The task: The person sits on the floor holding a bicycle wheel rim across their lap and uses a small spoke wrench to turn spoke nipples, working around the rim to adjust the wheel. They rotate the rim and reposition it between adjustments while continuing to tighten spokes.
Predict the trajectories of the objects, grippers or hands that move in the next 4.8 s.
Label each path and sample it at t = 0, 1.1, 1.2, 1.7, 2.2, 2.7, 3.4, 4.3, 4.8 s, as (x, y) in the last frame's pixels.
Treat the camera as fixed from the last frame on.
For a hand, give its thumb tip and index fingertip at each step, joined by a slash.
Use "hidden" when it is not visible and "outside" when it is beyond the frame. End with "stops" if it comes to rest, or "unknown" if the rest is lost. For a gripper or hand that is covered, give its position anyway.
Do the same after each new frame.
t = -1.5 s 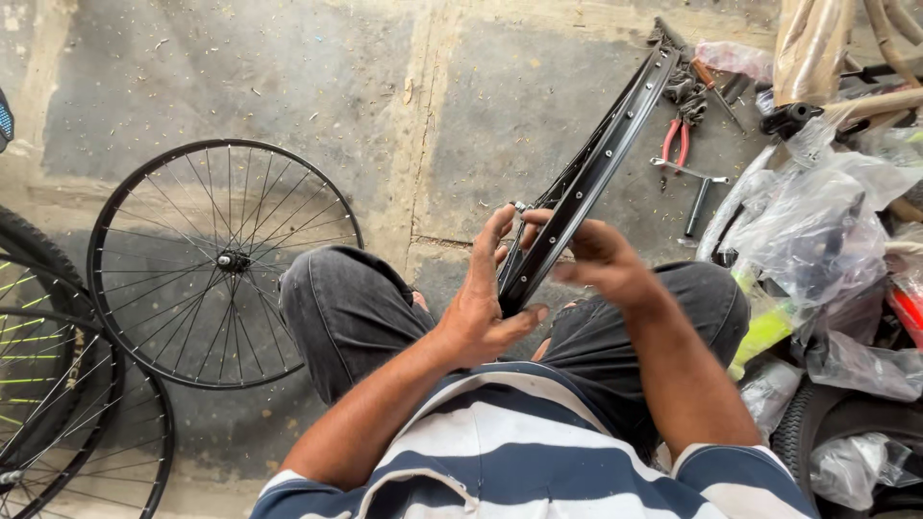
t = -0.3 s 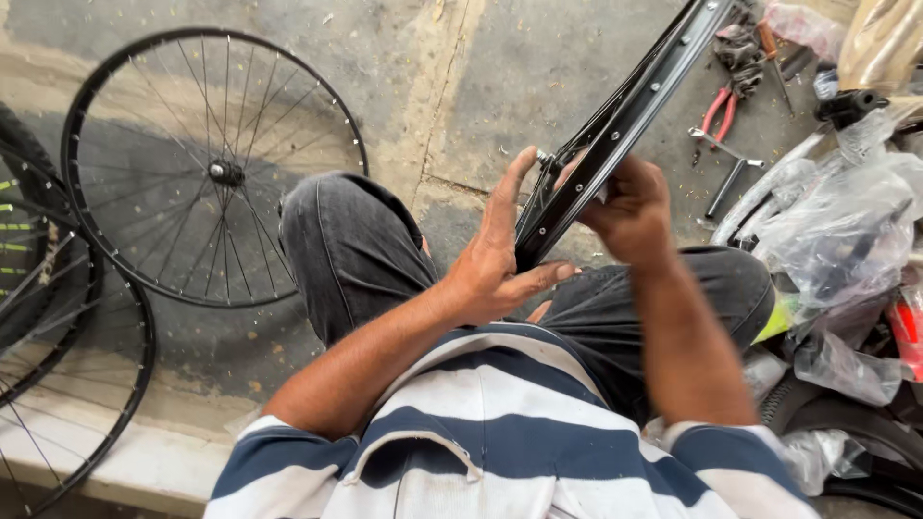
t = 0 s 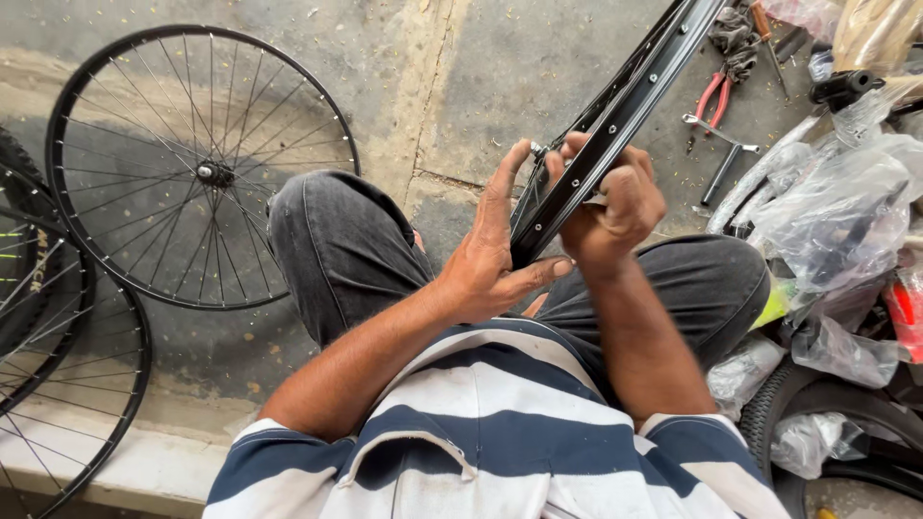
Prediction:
black spoked bicycle wheel: (606, 141) (600, 138) (599, 142) (597, 155) (599, 122) (579, 120) (567, 129) (591, 128) (600, 135)
small metal spoke wrench: (594, 198) (632, 146) (623, 150) hidden hidden hidden hidden hidden (584, 195)
left hand: (567, 269)/(515, 147) (556, 247)/(559, 168) (550, 257)/(555, 180) (536, 280)/(544, 215) (570, 252)/(541, 138) (531, 243)/(490, 135) (530, 237)/(496, 134) (541, 260)/(495, 150) (549, 271)/(503, 156)
right hand: (556, 158)/(584, 173) (611, 164)/(652, 137) (612, 167)/(644, 137) (643, 143)/(618, 112) (576, 177)/(601, 157) (548, 174)/(527, 148) (551, 171)/(520, 133) (556, 185)/(551, 156) (573, 197)/(575, 165)

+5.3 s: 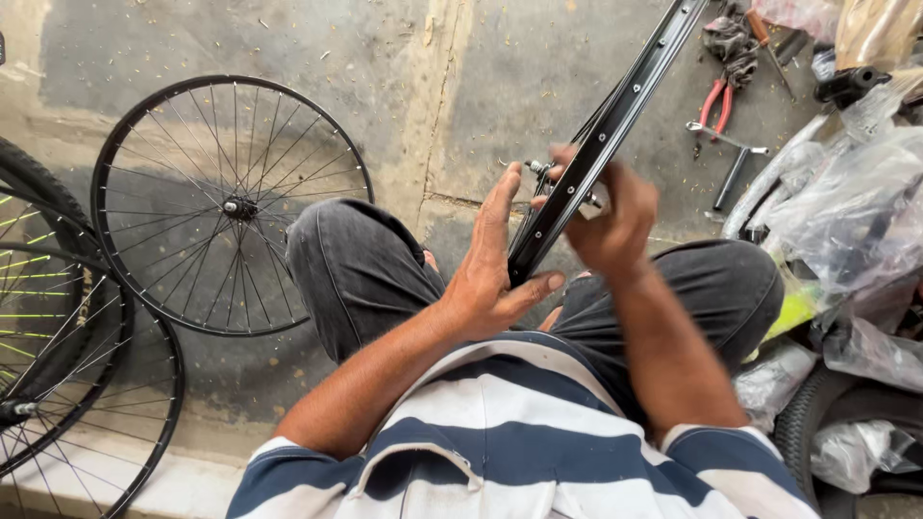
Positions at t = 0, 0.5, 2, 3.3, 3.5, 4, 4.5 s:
black spoked bicycle wheel: (598, 147) (601, 147) (610, 149) (582, 134) (589, 135) (602, 129) (594, 129)
small metal spoke wrench: (591, 205) hidden hidden (597, 149) (594, 166) (586, 209) (592, 194)
left hand: (559, 281)/(508, 174) (557, 281)/(504, 174) (573, 288)/(517, 175) (540, 251)/(535, 146) (533, 273)/(526, 181) (559, 261)/(529, 161) (524, 259)/(522, 154)
right hand: (544, 194)/(563, 166) (541, 204)/(531, 182) (603, 191)/(586, 168) (600, 171)/(606, 154) (583, 179)/(574, 159) (556, 191)/(570, 183) (558, 167)/(582, 150)

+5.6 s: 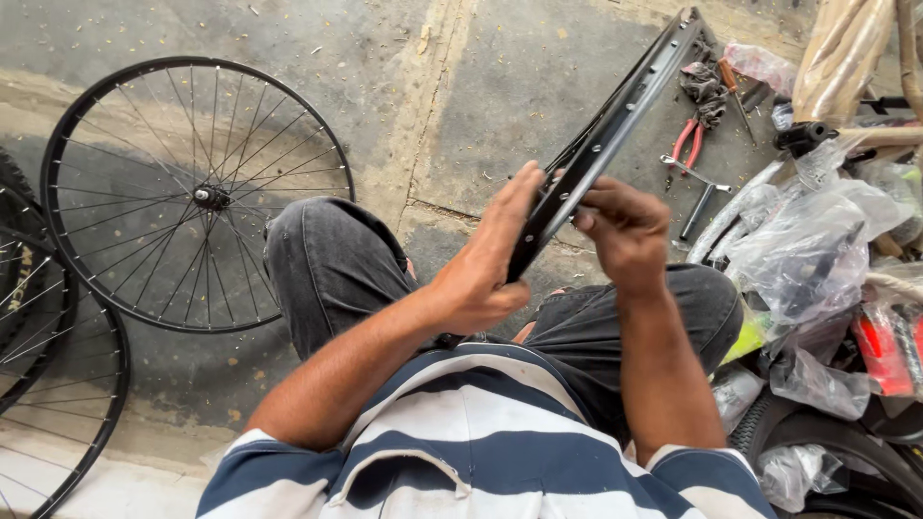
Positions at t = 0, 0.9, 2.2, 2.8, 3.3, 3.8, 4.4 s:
black spoked bicycle wheel: (598, 147) (592, 151) (590, 157) (581, 167) (610, 117) (503, 127) (529, 170)
small metal spoke wrench: (574, 216) hidden hidden (584, 218) (696, 169) (743, 207) (523, 207)
left hand: (511, 282)/(531, 172) (514, 282)/(504, 165) (518, 284)/(529, 194) (515, 294)/(512, 206) (531, 198)/(556, 126) (493, 137)/(437, 44) (467, 254)/(467, 155)
right hand: (578, 220)/(575, 192) (534, 182)/(546, 163) (570, 202)/(575, 187) (541, 196)/(578, 202) (680, 176)/(705, 174) (720, 224)/(757, 219) (511, 229)/(528, 206)

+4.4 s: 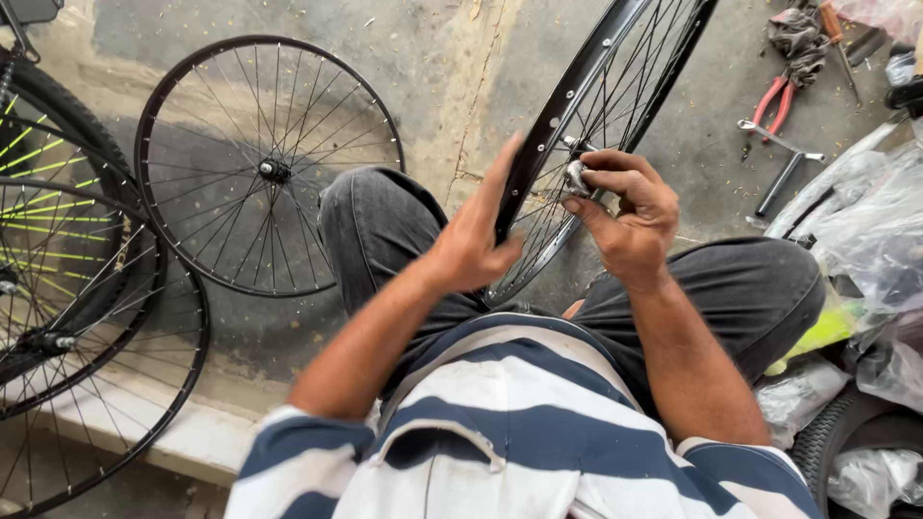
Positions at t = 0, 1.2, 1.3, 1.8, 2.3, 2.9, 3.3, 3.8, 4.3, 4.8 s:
black spoked bicycle wheel: (584, 137) (631, 125) (635, 128) (637, 126) (641, 130) (633, 133) (630, 134) (645, 128) (655, 119) (650, 136)
small metal spoke wrench: (577, 177) (624, 175) (627, 184) (634, 180) (640, 176) hidden hidden hidden (625, 188) hidden
left hand: (516, 228)/(517, 122) (573, 249)/(572, 156) (577, 250)/(576, 157) (576, 251)/(574, 163) (580, 256)/(565, 160) (626, 216)/(611, 82) (561, 242)/(569, 138) (567, 252)/(555, 142) (569, 254)/(551, 143) (572, 259)/(553, 146)
right hand: (564, 201)/(583, 176) (631, 177)/(617, 145) (619, 191)/(595, 146) (589, 158)/(591, 135) (596, 165)/(623, 153) (621, 166)/(618, 141) (616, 169)/(615, 154) (614, 201)/(596, 140) (584, 165)/(622, 179) (600, 186)/(594, 155)

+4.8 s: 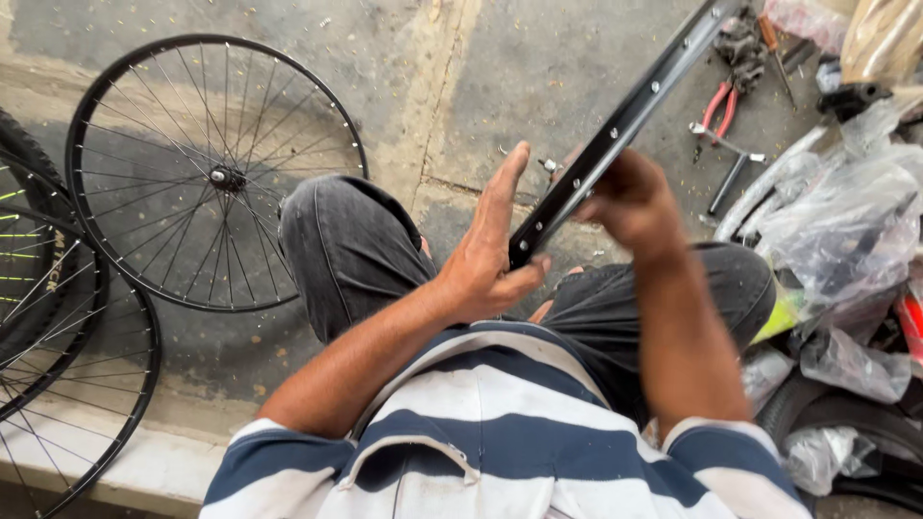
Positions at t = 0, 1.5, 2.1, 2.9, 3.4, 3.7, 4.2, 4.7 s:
black spoked bicycle wheel: (609, 141) (591, 133) (604, 137) (589, 144) (600, 132) (613, 129) (614, 140) (609, 143)
small metal spoke wrench: hidden (602, 158) (570, 182) hidden hidden (606, 181) (607, 177) (607, 173)
left hand: (537, 262)/(516, 151) (577, 176)/(590, 49) (520, 244)/(525, 134) (530, 232)/(527, 121) (528, 242)/(523, 131) (536, 249)/(533, 134) (592, 215)/(595, 88) (537, 259)/(550, 156)
right hand: (563, 190)/(556, 160) (604, 164)/(610, 149) (557, 192)/(560, 145) (559, 165)/(562, 140) (560, 159)/(562, 122) (568, 164)/(596, 144) (595, 176)/(609, 155) (601, 199)/(618, 183)

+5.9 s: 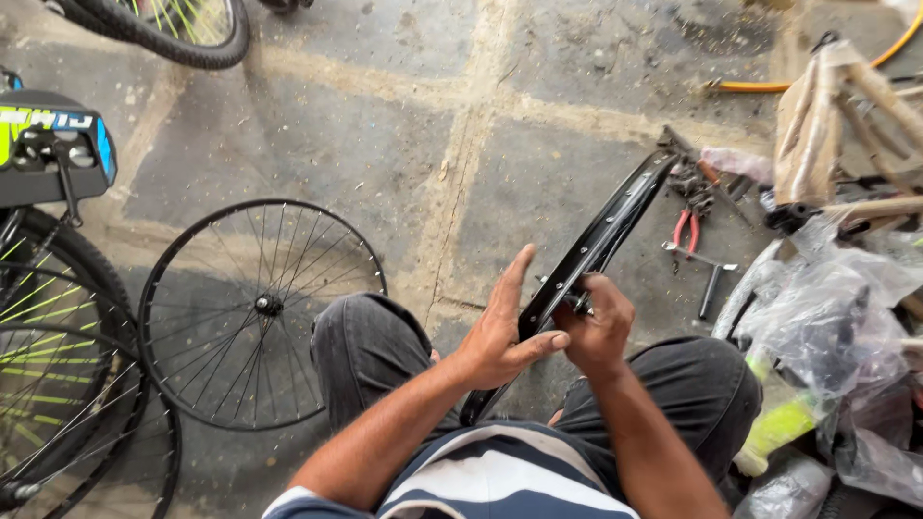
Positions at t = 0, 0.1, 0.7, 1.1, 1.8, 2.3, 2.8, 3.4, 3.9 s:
small metal spoke wrench: (581, 300) (580, 301) hidden hidden hidden (587, 323) hidden hidden hidden
left hand: (563, 343)/(523, 249) (562, 348)/(522, 251) (567, 362)/(524, 260) (580, 332)/(550, 230) (552, 367)/(521, 263) (564, 374)/(527, 269) (567, 375)/(523, 271) (574, 382)/(533, 275) (571, 377)/(525, 272)
right hand: (554, 288)/(569, 267) (560, 292)/(570, 271) (570, 319)/(555, 288) (564, 297)/(570, 281) (581, 294)/(565, 273) (552, 317)/(582, 302) (565, 330)/(551, 296) (596, 321)/(582, 285) (549, 312)/(549, 293)

